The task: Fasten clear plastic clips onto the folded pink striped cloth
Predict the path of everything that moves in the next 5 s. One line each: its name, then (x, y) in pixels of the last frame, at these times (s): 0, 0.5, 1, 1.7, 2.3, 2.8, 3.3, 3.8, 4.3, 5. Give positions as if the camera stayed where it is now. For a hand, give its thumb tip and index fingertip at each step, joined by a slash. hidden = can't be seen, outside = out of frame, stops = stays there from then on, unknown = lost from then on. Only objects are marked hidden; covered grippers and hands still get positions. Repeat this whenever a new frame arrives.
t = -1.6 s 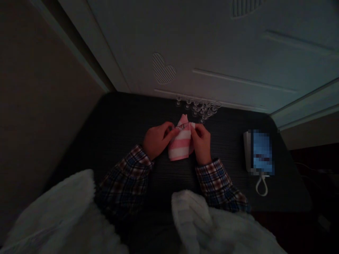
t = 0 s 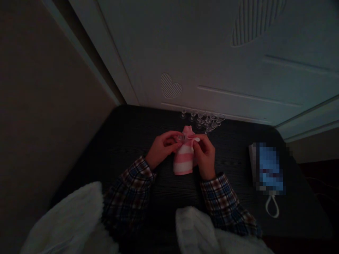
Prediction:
pink and white striped cloth: (184, 153) (182, 156) (190, 155) (187, 155) (188, 155) (192, 161) (188, 160) (192, 160) (193, 163) (183, 168)
right hand: (196, 142)/(192, 139) (186, 143)/(188, 142) (195, 141)/(193, 140) (199, 137)/(192, 134) (198, 138)/(194, 133) (202, 139)/(195, 142) (193, 146)/(191, 134) (195, 146)/(195, 138) (195, 146)/(197, 141) (187, 150)/(184, 147)

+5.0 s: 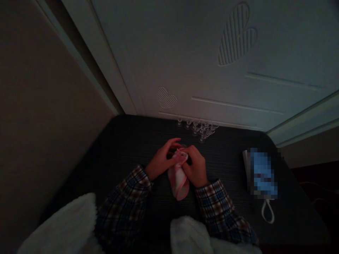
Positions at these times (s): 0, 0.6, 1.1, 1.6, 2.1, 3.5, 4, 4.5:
pink and white striped cloth: (179, 175) (179, 174) (178, 174) (176, 172) (176, 172) (174, 169) stops
clear plastic clip: (177, 150) (177, 148) (176, 148) (176, 140) (178, 145) (173, 147) (170, 144) (171, 144)
left hand: (182, 155)/(182, 140) (182, 155)/(181, 141) (183, 158)/(181, 140) (181, 155)/(177, 135) (180, 156)/(183, 138) (178, 150)/(178, 141) (175, 148)/(174, 139) (176, 150)/(175, 140)
right hand: (182, 158)/(179, 154) (182, 156)/(178, 154) (183, 158)/(178, 152) (184, 153)/(181, 143) (182, 151)/(181, 148) (180, 153)/(178, 151) (180, 151)/(179, 147) (183, 149)/(177, 150)

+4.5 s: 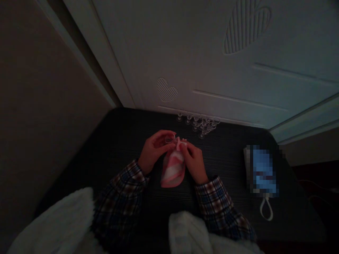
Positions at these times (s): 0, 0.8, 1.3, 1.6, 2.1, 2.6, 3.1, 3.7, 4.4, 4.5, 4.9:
pink and white striped cloth: (174, 165) (172, 156) (173, 155) (175, 157) (183, 162) (183, 165) (184, 160) (183, 162) (184, 160) (182, 160) (185, 158)
clear plastic clip: (170, 140) (169, 138) (172, 140) (174, 144) (178, 149) (172, 142) (171, 140) (177, 148) (174, 145) stops
left hand: (175, 146)/(174, 136) (173, 144)/(171, 133) (175, 146)/(173, 137) (179, 151)/(176, 141) (182, 155)/(182, 145) (176, 146)/(175, 135) (175, 143)/(171, 137) (180, 153)/(184, 143) (178, 149)/(180, 145) (177, 148)/(179, 144) (176, 147)/(179, 144)
right hand: (182, 146)/(176, 146) (185, 146)/(178, 145) (180, 150)/(181, 137) (186, 144)/(179, 137) (187, 145)/(180, 144) (189, 144)/(186, 156) (200, 141)/(191, 148) (189, 143)/(182, 145) (186, 144)/(183, 141) (189, 144)/(183, 140) (204, 141)/(191, 146)

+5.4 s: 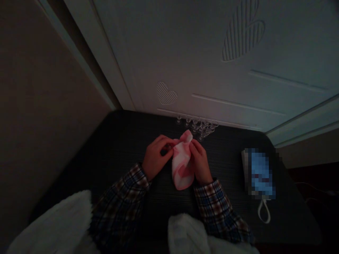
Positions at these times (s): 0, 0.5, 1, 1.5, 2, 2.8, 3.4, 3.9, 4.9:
clear plastic clip: (172, 147) (176, 150) (178, 151) (175, 150) (178, 151) (177, 150) (177, 143) (179, 142) (179, 142)
left hand: (173, 149)/(177, 146) (176, 154)/(182, 149) (179, 158)/(186, 149) (181, 151)/(182, 151) (183, 158)/(184, 152) (182, 155)/(182, 152) (173, 143)/(174, 143) (177, 147)/(174, 143) (176, 147)/(176, 141)
right hand: (191, 145)/(186, 140) (191, 145)/(183, 146) (198, 145)/(191, 146) (194, 149)/(189, 146) (196, 147)/(189, 147) (196, 146)/(189, 146) (191, 146)/(196, 140) (194, 145)/(190, 143) (192, 145)/(189, 145)

